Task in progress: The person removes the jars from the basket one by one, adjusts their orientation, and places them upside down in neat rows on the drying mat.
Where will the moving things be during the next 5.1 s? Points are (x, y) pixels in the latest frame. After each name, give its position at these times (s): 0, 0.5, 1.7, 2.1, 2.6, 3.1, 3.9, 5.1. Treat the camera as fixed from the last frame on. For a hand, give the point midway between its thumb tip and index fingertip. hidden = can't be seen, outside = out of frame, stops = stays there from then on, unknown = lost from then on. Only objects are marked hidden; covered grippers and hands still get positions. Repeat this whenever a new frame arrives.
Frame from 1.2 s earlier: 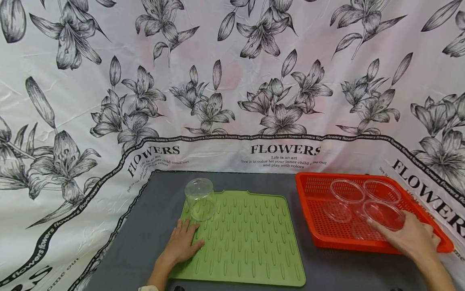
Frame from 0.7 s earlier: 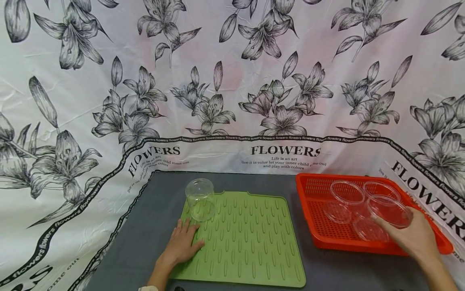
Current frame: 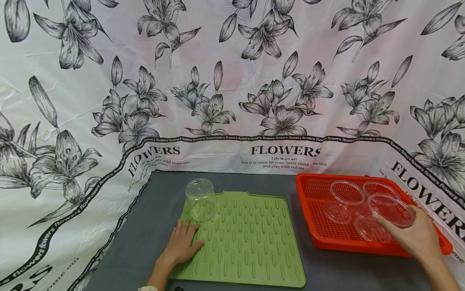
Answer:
clear plastic jar: (382, 219) (383, 219) (378, 210) (374, 209) (364, 206) (344, 204) (311, 206) (271, 222)
right hand: (398, 207) (399, 206) (391, 198) (387, 196) (375, 194) (354, 193) (317, 196) (273, 213)

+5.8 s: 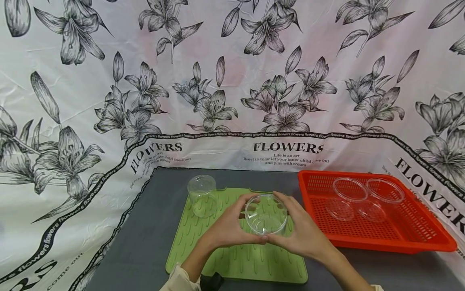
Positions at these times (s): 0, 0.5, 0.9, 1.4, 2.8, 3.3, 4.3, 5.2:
left hand: (266, 213) (260, 212) (257, 210) (257, 211) (259, 210) (267, 215) (261, 213) (244, 204)
right hand: (271, 212) (271, 215) (271, 217) (270, 218) (268, 221) (266, 225) (267, 222) (280, 214)

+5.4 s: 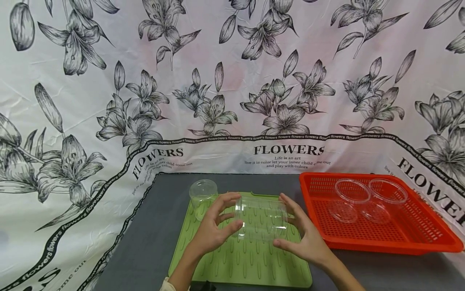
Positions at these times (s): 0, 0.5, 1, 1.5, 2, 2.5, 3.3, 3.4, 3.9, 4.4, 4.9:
clear plastic jar: (261, 220) (261, 221) (260, 220) (259, 223) (261, 227) (261, 227) (260, 225) (259, 224) (256, 219) (255, 218) (250, 216)
left hand: (244, 207) (244, 209) (246, 207) (260, 217) (265, 224) (265, 227) (258, 224) (257, 222) (252, 218) (250, 218) (244, 215)
right hand: (281, 217) (280, 218) (280, 218) (275, 220) (270, 223) (268, 224) (269, 221) (270, 219) (271, 214) (266, 211) (261, 208)

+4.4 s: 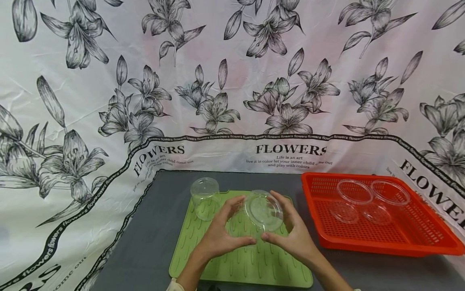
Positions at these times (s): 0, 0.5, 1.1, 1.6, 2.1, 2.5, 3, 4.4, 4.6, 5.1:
clear plastic jar: (259, 217) (254, 216) (256, 209) (254, 205) (252, 200) (246, 199) (242, 199) stops
left hand: (253, 217) (248, 215) (203, 210) (191, 210) (194, 214) (195, 220) stops
right hand: (270, 211) (264, 208) (267, 202) (264, 196) (260, 191) (254, 190) (249, 189) (256, 185) (265, 179) (297, 172)

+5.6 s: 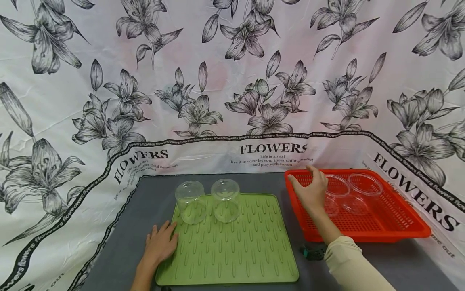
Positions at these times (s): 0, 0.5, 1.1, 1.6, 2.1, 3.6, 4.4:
clear plastic jar: (332, 196) (332, 196) (329, 195) (328, 194) (325, 193) (317, 182) (296, 180)
left hand: (181, 226) (181, 227) (181, 227) (181, 227) (180, 227) (180, 210) (192, 203)
right hand: (300, 170) (325, 173) (337, 186) (336, 186) (332, 183) (322, 169) (300, 167)

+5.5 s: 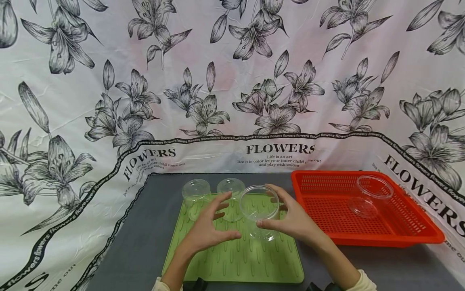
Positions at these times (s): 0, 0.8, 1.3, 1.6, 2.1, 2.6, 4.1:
clear plastic jar: (260, 213) (253, 223) (250, 223) (248, 221) (249, 221) (250, 221) (247, 227)
left hand: (241, 211) (249, 218) (245, 217) (242, 215) (243, 214) (243, 212) (252, 218)
right hand: (264, 202) (255, 214) (258, 214) (259, 216) (257, 217) (258, 217) (250, 227)

